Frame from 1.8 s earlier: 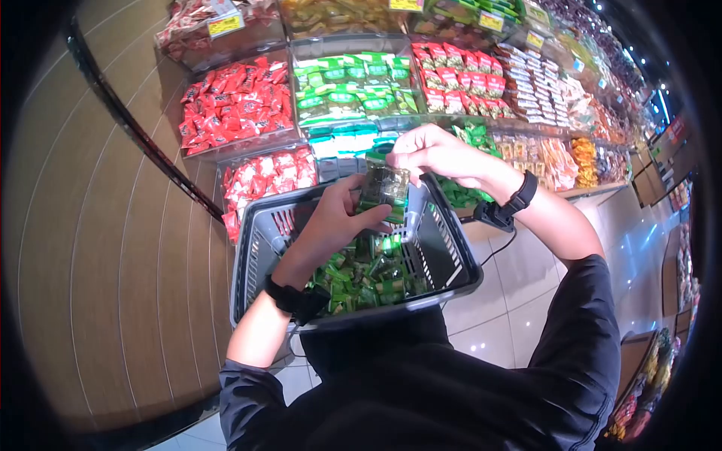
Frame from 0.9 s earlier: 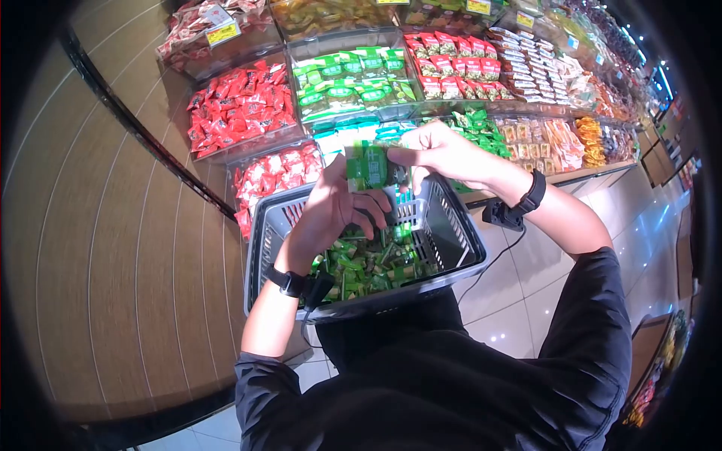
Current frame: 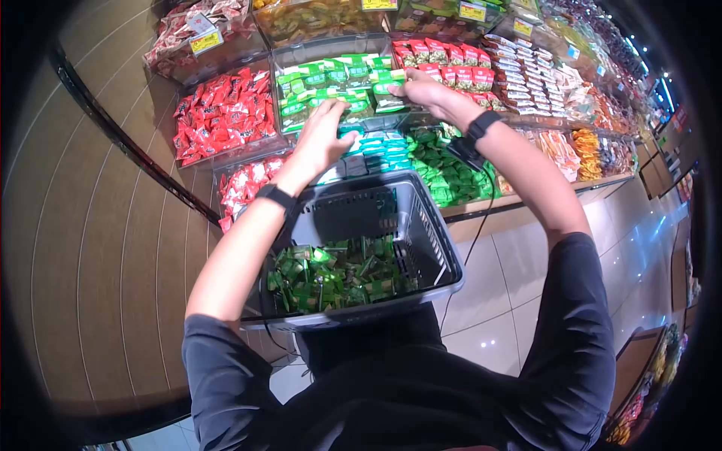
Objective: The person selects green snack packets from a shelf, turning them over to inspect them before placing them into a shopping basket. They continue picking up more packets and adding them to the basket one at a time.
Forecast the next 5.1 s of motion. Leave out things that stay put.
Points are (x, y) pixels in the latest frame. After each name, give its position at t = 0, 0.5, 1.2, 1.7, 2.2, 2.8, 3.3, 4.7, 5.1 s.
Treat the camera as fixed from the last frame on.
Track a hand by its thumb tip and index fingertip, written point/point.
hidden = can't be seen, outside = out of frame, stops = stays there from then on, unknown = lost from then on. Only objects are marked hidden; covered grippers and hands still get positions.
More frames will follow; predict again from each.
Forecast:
left hand: (355, 131)/(347, 104) (354, 120)/(351, 95) (359, 131)/(346, 89) (347, 143)/(359, 97) (345, 141)/(360, 99) (343, 134)/(354, 86) (276, 161)/(271, 137) (311, 189)/(326, 186) (330, 193)/(326, 193)
right hand: (385, 87)/(391, 82) (373, 95)/(379, 90) (372, 105)/(370, 93) (364, 141)/(363, 99) (367, 145)/(363, 103) (373, 110)/(363, 87) (377, 251)/(366, 243) (370, 199)/(366, 200) (371, 192)/(372, 197)

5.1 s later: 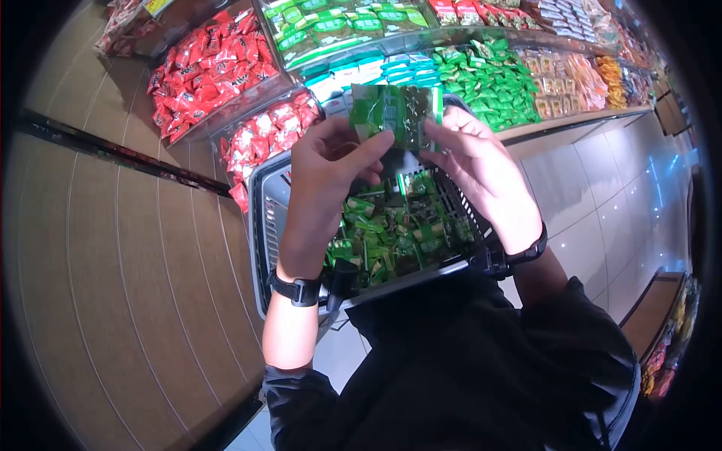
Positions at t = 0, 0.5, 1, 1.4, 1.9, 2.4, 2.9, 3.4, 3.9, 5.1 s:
green snack packet: (396, 117) (392, 122) (426, 85) (386, 122) (423, 155) (419, 179) (348, 209) outside outside hidden
left hand: (383, 131)/(374, 131) (366, 133)/(361, 146) (336, 104)/(386, 117) (377, 134)/(381, 107) (412, 166)/(416, 134) (372, 124)/(386, 153) (330, 132)/(388, 141) (303, 126)/(326, 116) (322, 128)/(340, 121) (253, 149)/(240, 134)
right hand: (436, 124)/(440, 131) (437, 133)/(451, 135) (449, 124)/(463, 129) (421, 143)/(433, 105) (447, 117)/(445, 126) (435, 139)/(432, 137) (396, 174)/(377, 133) outside (413, 2)/outside (412, 219)/(386, 184)

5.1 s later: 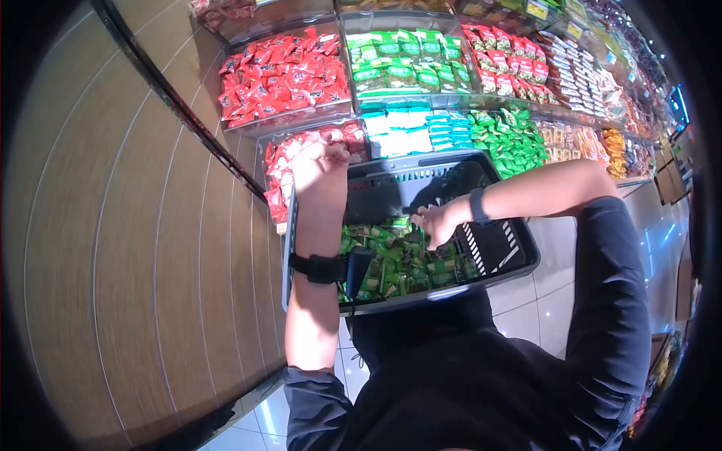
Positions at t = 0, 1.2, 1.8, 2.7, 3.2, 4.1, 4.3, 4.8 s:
green snack packet: hidden hidden (427, 133) (451, 157) (449, 48) hidden hidden hidden
green snack packet: hidden hidden (420, 188) (415, 182) (403, 170) (397, 166) (391, 158) (405, 154)
left hand: (330, 152)/(320, 136) (334, 140)/(330, 127) (372, 129)/(441, 144) (411, 140)/(441, 145) (379, 139)/(418, 135) (372, 140)/(410, 135) (366, 134)/(401, 125) (378, 131)/(392, 123)
right hand: (432, 251)/(412, 218) (426, 248)/(423, 242) (446, 157)/(441, 153) (467, 146)/(463, 158) (462, 32)/(461, 39) (413, 22)/(421, 12) (432, 38)/(430, 40) (417, 166)/(415, 145)

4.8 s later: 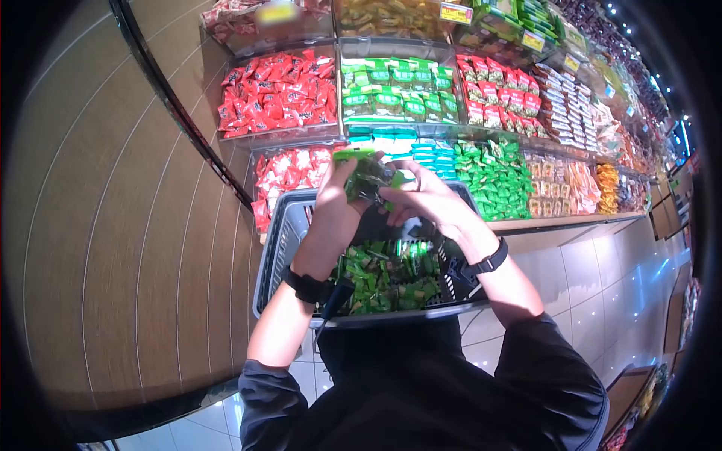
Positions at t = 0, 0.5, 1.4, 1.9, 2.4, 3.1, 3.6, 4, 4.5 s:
green snack packet: (375, 180) (398, 163) (402, 172) (411, 170) (430, 136) (424, 77) hidden hidden hidden
green snack packet: hidden hidden (371, 168) (381, 171) (388, 179) (390, 184) (383, 183) (391, 189) (414, 180)
left hand: (350, 157)/(366, 151) (386, 174)/(389, 156) (397, 183)/(389, 152) (401, 187)/(400, 164) (388, 172)/(396, 161) (399, 178)/(402, 162) (382, 170)/(396, 160) (376, 169)/(399, 167) (412, 185)/(418, 175)
right hand: (383, 192)/(387, 172) (420, 171)/(422, 168) (424, 167)/(418, 164) (431, 164)/(424, 162) (457, 136)/(451, 136) (423, 67)/(424, 65) (433, 59)/(428, 51) (409, 175)/(411, 166) (439, 160)/(431, 162)

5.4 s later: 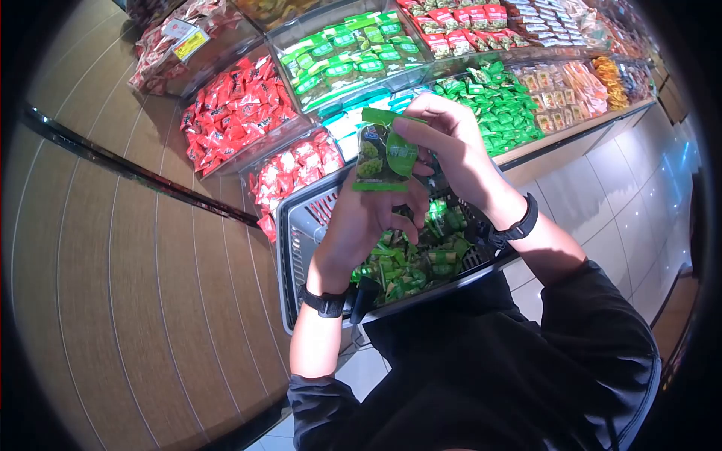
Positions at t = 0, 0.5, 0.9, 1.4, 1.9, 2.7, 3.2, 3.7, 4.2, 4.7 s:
green snack packet: (385, 151) (392, 152) (389, 107) (317, 40) (315, 49) hidden hidden hidden hidden hidden
bunch of green snack packets: hidden hidden hidden hidden hidden hidden hidden (376, 241) (366, 196) (346, 175)
left hand: (369, 149)/(425, 172) (392, 162)/(429, 172) (404, 171)/(417, 164) (409, 190)/(407, 180) (400, 180)/(409, 175) (282, 168)/(276, 147) (285, 164)/(286, 153) (287, 168)/(287, 158) (289, 162)/(305, 151) (305, 150)/(353, 131)
right hand: (398, 126)/(401, 130) (404, 123)/(412, 130) (407, 88)/(405, 92) (318, 27)/(321, 27) (318, 40)/(319, 33) (401, 217)/(397, 203) (376, 264)/(372, 229) (385, 271)/(376, 256) (385, 203)/(356, 187) (350, 175)/(355, 121)

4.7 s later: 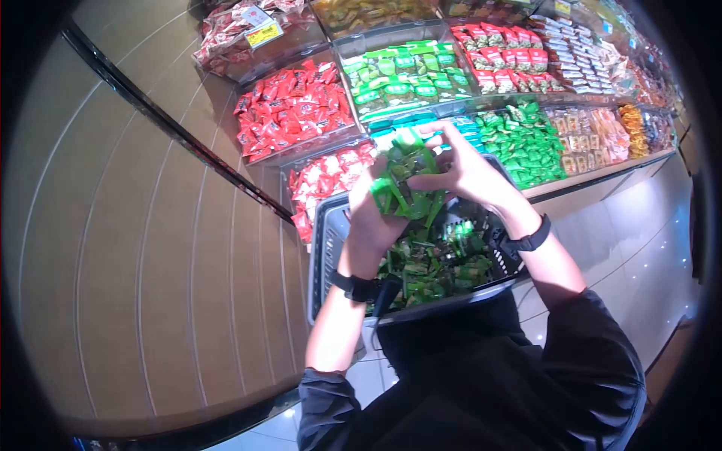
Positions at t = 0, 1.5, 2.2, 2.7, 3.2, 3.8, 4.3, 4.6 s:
green snack packet: hidden (441, 162) (380, 52) (353, 72) (356, 72) hidden hidden hidden
bunch of green snack packets: (406, 180) (424, 192) (407, 179) (401, 180) (404, 180) (387, 172) (385, 166) (399, 162)
left hand: (375, 152)/(417, 144) (430, 183)/(444, 162) (404, 176)/(414, 159) (405, 179)/(418, 160) (407, 179)/(421, 159) (388, 168)/(394, 154) (386, 161)/(398, 148) (414, 194)/(410, 168)
right hand: (412, 180)/(419, 136) (457, 145)/(460, 133) (382, 33)/(381, 27) (361, 63)/(357, 60) (359, 69)/(359, 65) (373, 42)/(375, 43) (419, 171)/(418, 150) (439, 157)/(440, 147)

